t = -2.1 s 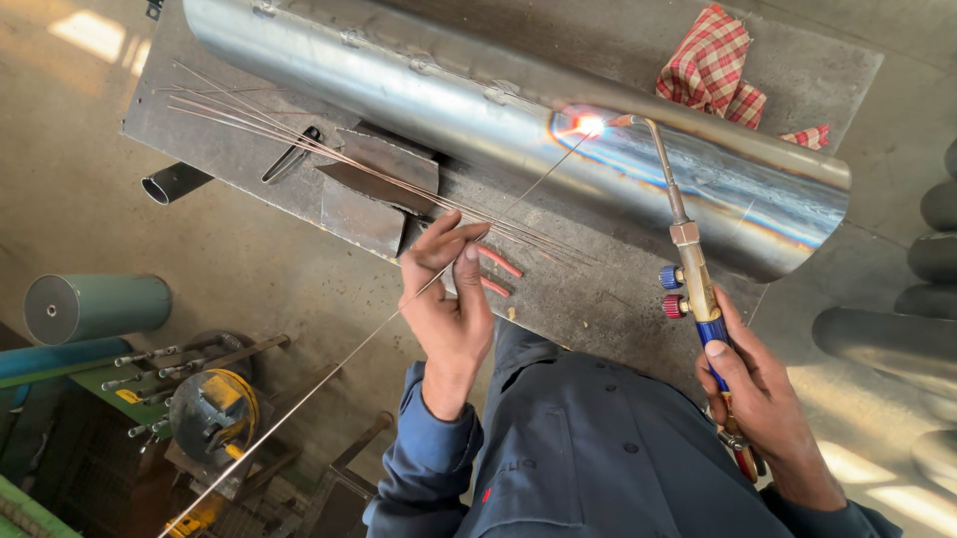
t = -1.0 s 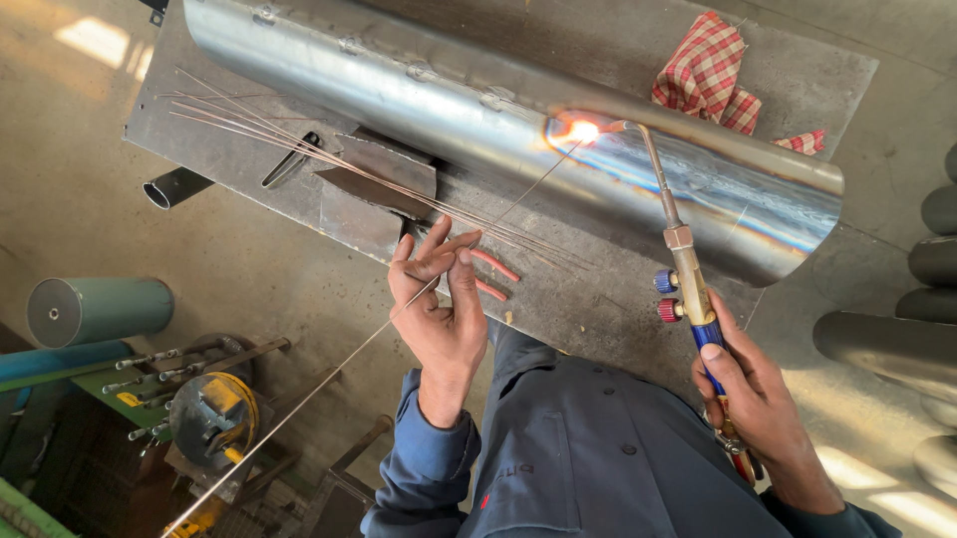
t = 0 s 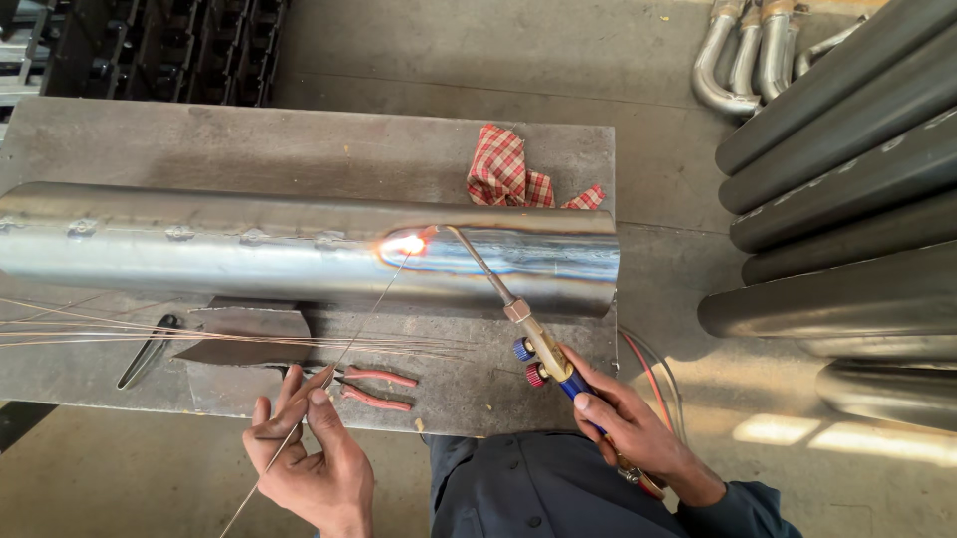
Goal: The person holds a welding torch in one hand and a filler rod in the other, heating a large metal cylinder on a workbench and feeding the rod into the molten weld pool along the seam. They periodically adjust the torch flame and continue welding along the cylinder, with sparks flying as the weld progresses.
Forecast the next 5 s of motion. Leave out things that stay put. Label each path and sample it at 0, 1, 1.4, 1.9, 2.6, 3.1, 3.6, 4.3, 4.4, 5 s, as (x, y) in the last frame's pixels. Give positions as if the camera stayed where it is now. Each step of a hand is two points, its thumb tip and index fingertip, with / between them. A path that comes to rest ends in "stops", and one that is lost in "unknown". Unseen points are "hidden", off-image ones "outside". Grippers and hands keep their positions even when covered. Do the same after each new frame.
thin filler rod: (317, 396) (316, 397) (316, 395) (320, 391) (316, 394) (316, 399) (311, 398) (246, 496) (246, 499) (241, 504)
left hand: (318, 391)/(303, 403) (309, 407)/(290, 411) (309, 412)/(288, 414) (308, 414)/(289, 415) (287, 429)/(293, 414) (309, 412)/(300, 406) (308, 411)/(298, 410) (299, 415)/(287, 423) stops

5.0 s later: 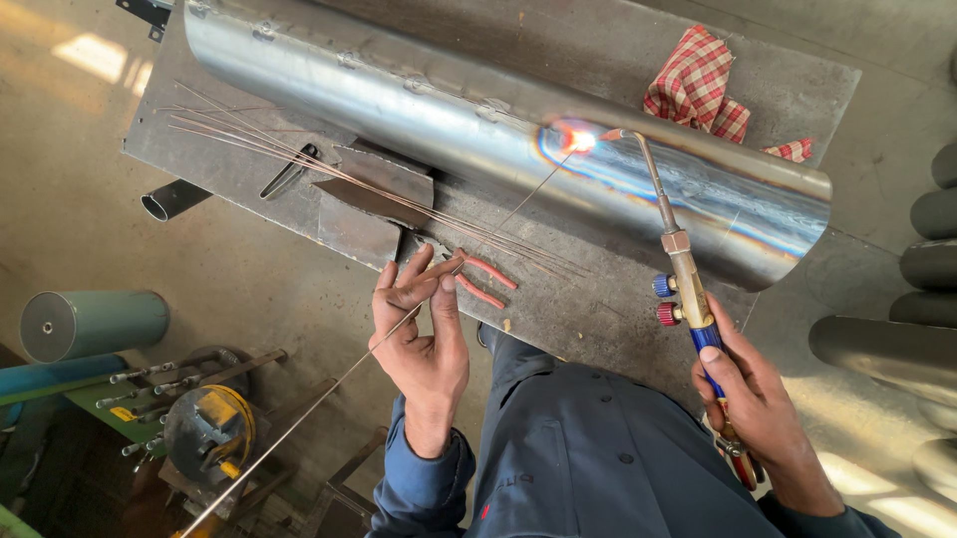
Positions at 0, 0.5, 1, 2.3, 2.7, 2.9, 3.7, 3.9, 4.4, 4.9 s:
gas welding torch with blue handle: (689, 287) (687, 287) (741, 312) (683, 289) (677, 285) stops
thin filler rod: (381, 339) (383, 337) (445, 399) (374, 329) (378, 338) stops
left hand: (448, 278)/(435, 283) (433, 286)/(417, 292) (577, 288)/(598, 259) (418, 281)/(415, 284) (438, 278)/(423, 289) (442, 277)/(428, 288) (444, 273)/(427, 286) (445, 271)/(426, 284) (446, 269)/(429, 279) (449, 264)/(431, 275)
right hand: (705, 356)/(706, 298) (703, 355)/(703, 298) (748, 389)/(739, 311) (696, 357)/(698, 299) (693, 353)/(695, 297) (693, 351)/(695, 296) (691, 350)/(693, 295) stops

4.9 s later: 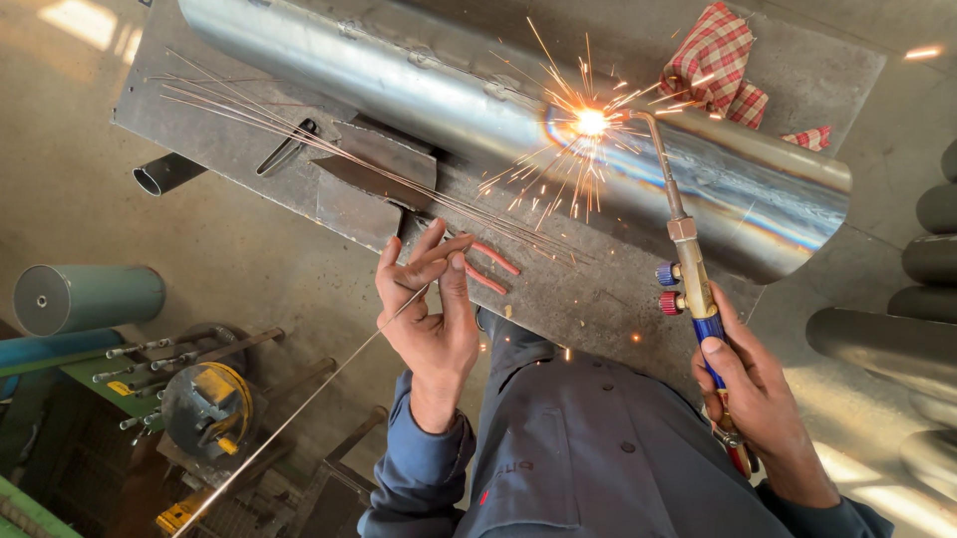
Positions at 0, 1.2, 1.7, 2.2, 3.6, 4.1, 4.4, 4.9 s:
thin filler rod: (384, 326) (384, 321) (383, 318) (380, 318) (373, 309) (370, 309) (364, 307) (360, 310)
left hand: (458, 254)/(439, 265) (458, 247)/(443, 258) (457, 244)/(440, 255) (459, 244)/(443, 254) (456, 230)/(440, 241) (453, 229)/(437, 239) (453, 228)/(439, 237) (438, 237)/(421, 249)

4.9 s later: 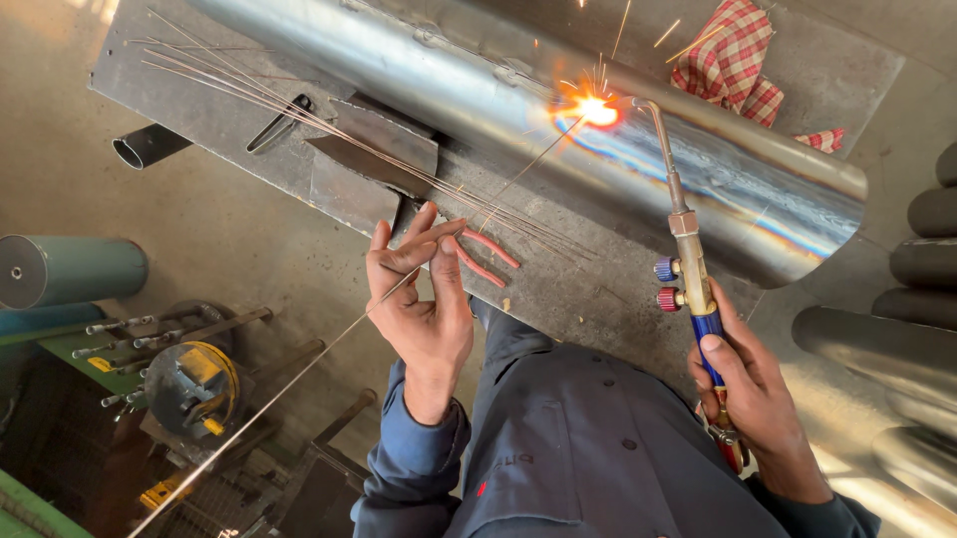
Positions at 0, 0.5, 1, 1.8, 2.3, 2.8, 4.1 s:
left hand: (448, 239)/(430, 250) (457, 233)/(437, 245) (459, 231)/(442, 242) (456, 225)/(437, 239) (455, 222)/(438, 236) stops

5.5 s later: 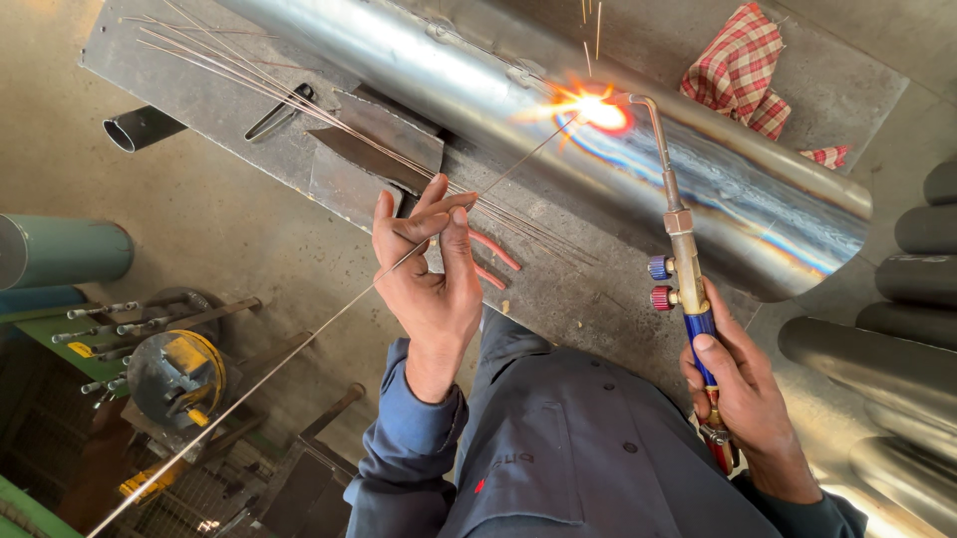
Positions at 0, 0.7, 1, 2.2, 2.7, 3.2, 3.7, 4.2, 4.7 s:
gas welding torch with blue handle: (688, 271) (686, 266) (687, 265) (698, 338) (700, 409) outside (680, 516) (682, 328) (687, 290)
thin filler rod: (344, 309) (339, 305) (340, 303) (434, 169) (390, 192) (296, 246) (314, 237) (421, 183) (397, 248)
left hand: (460, 211)/(446, 223) (459, 203)/(444, 213) (459, 199)/(443, 211) (399, 187)/(396, 180) (330, 221)/(356, 225) (267, 263)/(302, 267) (276, 270)/(284, 240) (363, 227)/(358, 210) (411, 238)/(412, 223)
right hand: (699, 340)/(701, 281) (697, 336)/(699, 276) (698, 336)/(701, 277) (697, 407)/(699, 352) (661, 476)/(695, 435) outside outside/(650, 523) (657, 421)/(674, 357) (682, 368)/(702, 307)

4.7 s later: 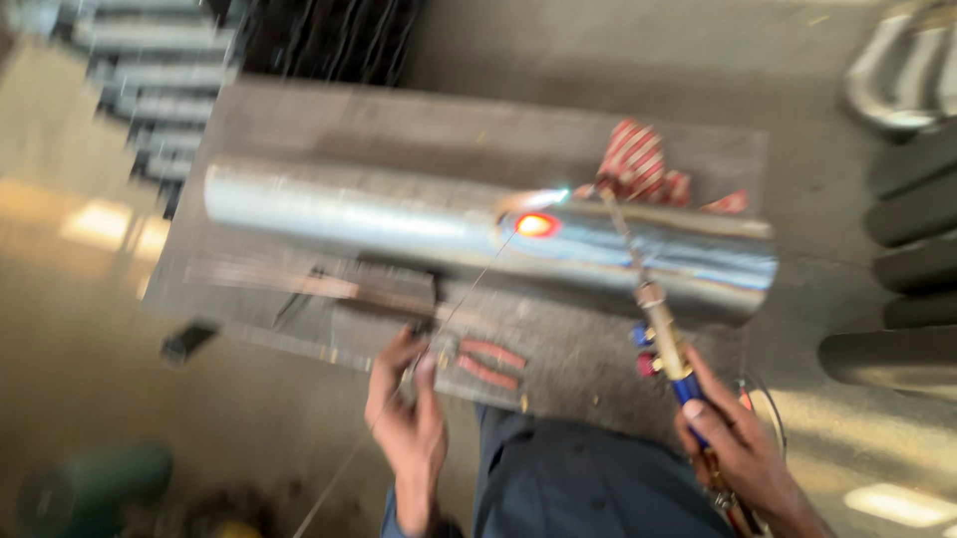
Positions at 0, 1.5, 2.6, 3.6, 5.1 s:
gas welding torch with blue handle: (665, 338) (647, 337) (652, 338) (643, 333) (641, 332)
thin filler rod: (414, 371) (365, 405) (368, 404) (362, 403) (352, 402)
left hand: (423, 360)/(422, 347) (409, 355)/(393, 368) (410, 354)/(396, 367) (408, 346)/(394, 359) (408, 336)/(394, 349)
right hand: (688, 407)/(685, 348) (675, 397)/(666, 345) (679, 401)/(668, 345) (671, 396)/(661, 341) (670, 395)/(660, 341)

